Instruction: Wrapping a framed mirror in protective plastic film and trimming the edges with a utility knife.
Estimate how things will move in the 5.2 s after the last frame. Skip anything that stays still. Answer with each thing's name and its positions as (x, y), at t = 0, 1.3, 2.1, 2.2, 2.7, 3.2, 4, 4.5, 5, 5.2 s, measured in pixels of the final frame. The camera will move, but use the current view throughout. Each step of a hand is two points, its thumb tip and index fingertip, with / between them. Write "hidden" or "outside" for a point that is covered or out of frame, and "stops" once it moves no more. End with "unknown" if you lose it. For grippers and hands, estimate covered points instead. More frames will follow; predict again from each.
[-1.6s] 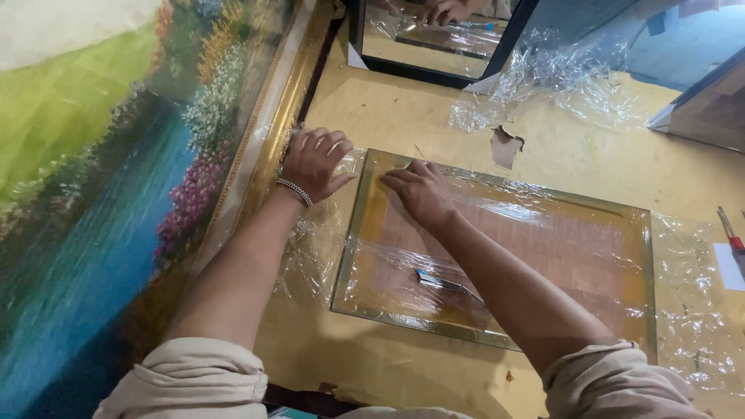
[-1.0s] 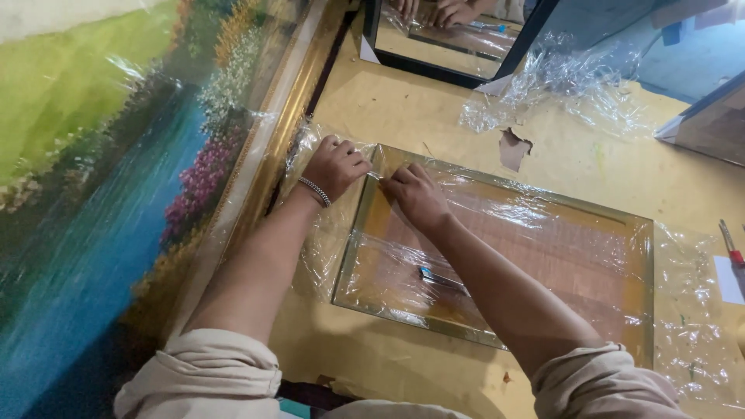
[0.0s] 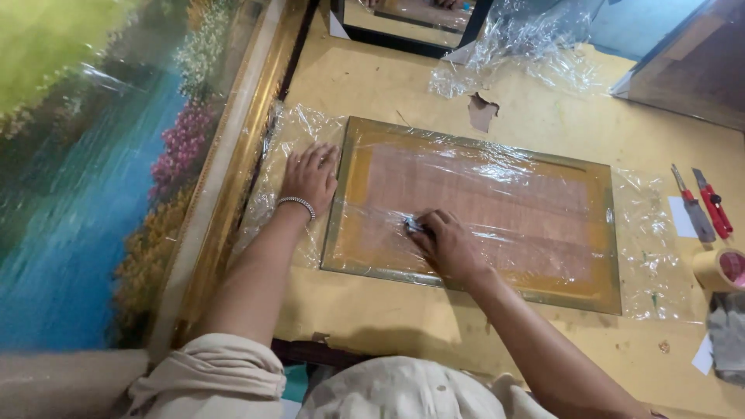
clear plastic wrapping sheet: (468, 212) (458, 206) (472, 217) (472, 217) (472, 217) (472, 217) (458, 216) (480, 217) (453, 212) (452, 208)
metal stapler with blue tips: (419, 228) (348, 153) (486, 251) (511, 269) (654, 306) (684, 355) stops
left hand: (330, 176)/(337, 150) (331, 178)/(335, 153) (332, 177)/(349, 152) (331, 177)/(350, 153) (490, 251)/(494, 225) (595, 306)/(598, 276) (579, 303)/(588, 272) (576, 301)/(580, 267) (566, 269)/(574, 245) (590, 300)/(584, 266)
right hand: (413, 235)/(418, 223) (353, 166)/(338, 145) (481, 223)/(480, 218) (505, 239)/(508, 235) (654, 303)/(653, 307) (643, 309)/(651, 285) (678, 292)/(700, 283) (676, 278)/(674, 276) (620, 279)/(619, 264) (587, 292)/(599, 260)

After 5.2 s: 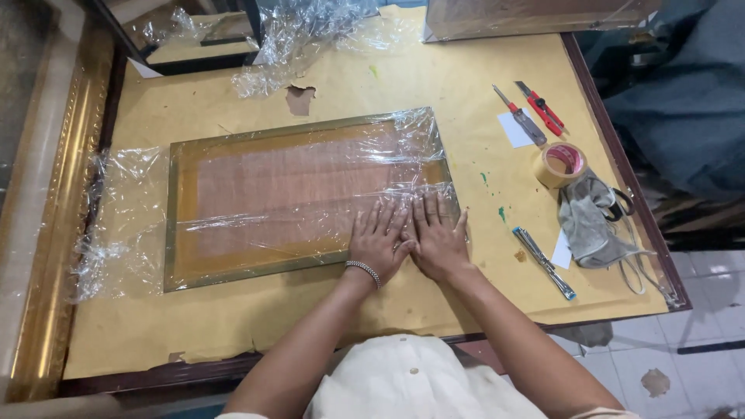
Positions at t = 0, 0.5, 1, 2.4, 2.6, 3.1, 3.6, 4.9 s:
left hand: (413, 242)/(406, 212) (385, 166)/(377, 160) (401, 115)/(391, 113) (386, 137)/(382, 125) (414, 196)/(421, 176) (398, 254)/(413, 210) (401, 250)/(397, 237) (395, 255)/(402, 230)
right hand: (408, 235)/(413, 202) (452, 177)/(446, 170) (431, 108)/(425, 99) (391, 224)/(390, 187) (415, 229)/(423, 192) (418, 235)/(410, 216) (417, 248)/(414, 220) (416, 245)/(415, 235)

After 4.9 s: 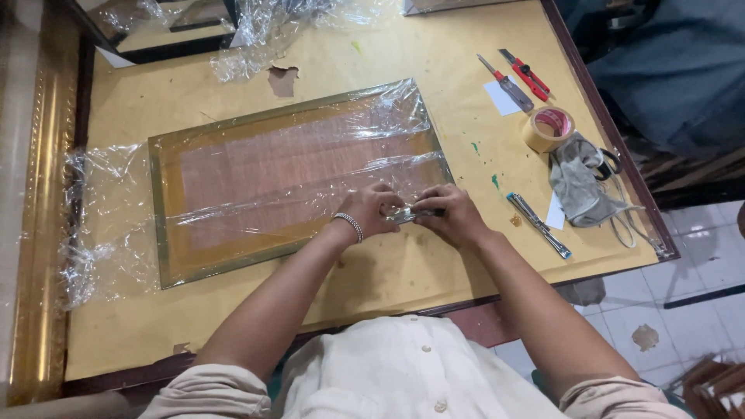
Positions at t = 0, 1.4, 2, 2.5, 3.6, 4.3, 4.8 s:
clear plastic wrapping sheet: (277, 185) (274, 187) (273, 189) (271, 189) (278, 182) (289, 176) (293, 168)
metal stapler with blue tips: (539, 226) (461, 222) (430, 237) (399, 235) (468, 180) (478, 144) (478, 144)
left hand: (394, 233)/(399, 208) (380, 231)/(391, 225) (378, 234)/(388, 228) (377, 234)/(384, 230) (386, 231)/(397, 223) (398, 97)/(378, 104) (371, 66)/(354, 72)
right hand: (415, 222)/(413, 211) (455, 190)/(454, 192) (416, 200)/(418, 215) (399, 232)/(391, 209) (462, 178)/(466, 176) (422, 103)/(421, 93) (423, 83)/(421, 65)

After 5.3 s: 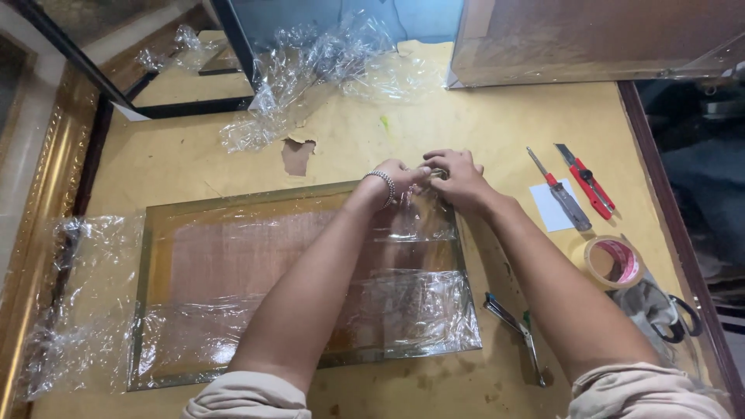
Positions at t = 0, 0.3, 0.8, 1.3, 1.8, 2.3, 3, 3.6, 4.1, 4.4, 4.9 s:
left hand: (430, 180)/(410, 181) (409, 181)/(393, 166) (407, 175)/(402, 167) (397, 172)/(389, 160) (395, 159)/(405, 158) (400, 169)/(403, 155) (356, 153)/(354, 156) (372, 168)/(373, 166) (380, 176)/(377, 169) (371, 178)/(368, 178) (371, 183)/(366, 176)
right hand: (431, 178)/(421, 167) (416, 172)/(414, 161) (409, 172)/(409, 158) (404, 169)/(402, 164) (407, 165)/(407, 161) (404, 168)/(407, 163) (404, 169)/(407, 165) (401, 168)/(400, 156) (400, 167)/(397, 160) (399, 169)/(398, 164) (402, 203)/(411, 174)

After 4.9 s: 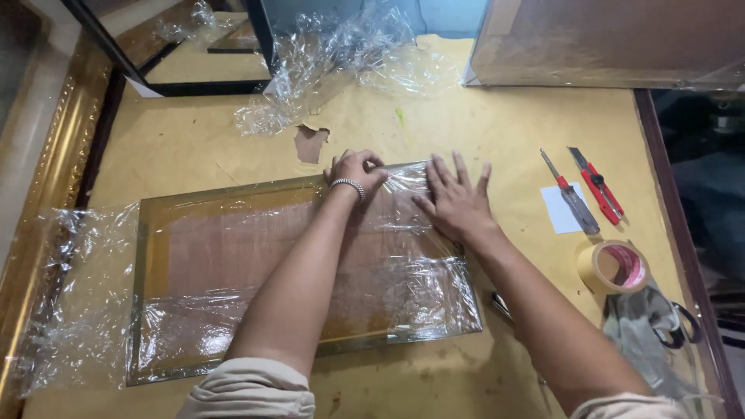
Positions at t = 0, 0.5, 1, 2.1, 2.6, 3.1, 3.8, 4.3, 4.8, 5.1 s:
framed mirror with brown backing: (298, 268) (298, 268) (298, 268) (298, 268) (298, 268) (298, 268) (331, 254) (381, 240) (397, 228) (397, 228)
clear plastic wrapping sheet: (270, 270) (277, 265) (270, 269) (273, 266) (273, 266) (273, 266) (297, 266) (329, 266) (349, 257) (327, 276)
metal stapler with blue tips: (504, 310) (521, 318) (411, 185) (446, 188) (529, 278) stops
left hand: (385, 172)/(379, 165) (383, 175)/(384, 164) (380, 175)/(384, 163) (341, 186)/(334, 163) (404, 270)/(382, 233) (396, 270)/(380, 232) (126, 336)/(102, 325) (150, 321)/(147, 314) (42, 295)/(48, 297) (107, 340)/(100, 292)
right hand: (417, 193)/(426, 165) (511, 314)/(522, 305) (419, 190)/(413, 163) (440, 172)/(441, 167) (477, 285)/(485, 261) (403, 311)/(415, 278) (337, 327)/(344, 287) (372, 290)/(387, 266) (330, 309)/(357, 272) (270, 327)/(275, 283)

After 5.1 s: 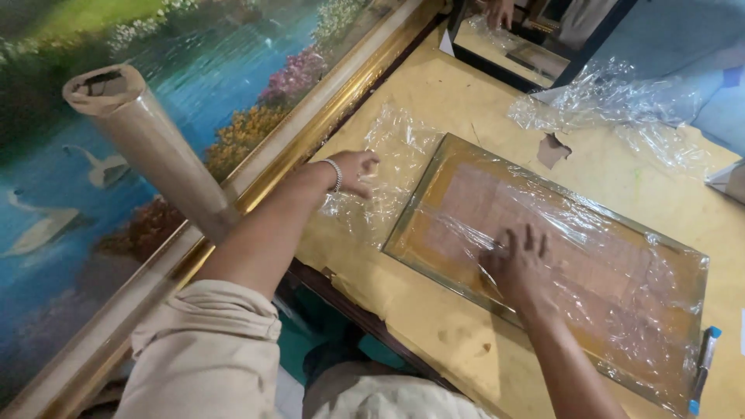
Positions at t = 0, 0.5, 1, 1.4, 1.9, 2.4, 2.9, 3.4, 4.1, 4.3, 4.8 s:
clear plastic wrapping sheet: (526, 254) (519, 244) (521, 243) (524, 240) (515, 226) (512, 230) (509, 221) (500, 213) (538, 246) (547, 246) (539, 242)
left hand: (364, 194)/(374, 161) (330, 116)/(325, 114) (300, 138)/(311, 154) (330, 160)/(320, 160) (391, 152)/(392, 140) (383, 110)/(377, 89) (389, 174)/(383, 151) (325, 179)/(294, 168) (465, 264)/(471, 257) (431, 241)/(434, 215) (487, 299)/(484, 261)
right hand: (488, 258)/(507, 231) (392, 183)/(391, 185) (391, 179)/(391, 188) (398, 175)/(398, 178) (410, 132)/(412, 114) (429, 119)/(440, 105) (377, 89)/(388, 86) (391, 54)/(398, 51) (532, 222)/(529, 219) (490, 237)/(516, 228) (522, 226)/(533, 220)

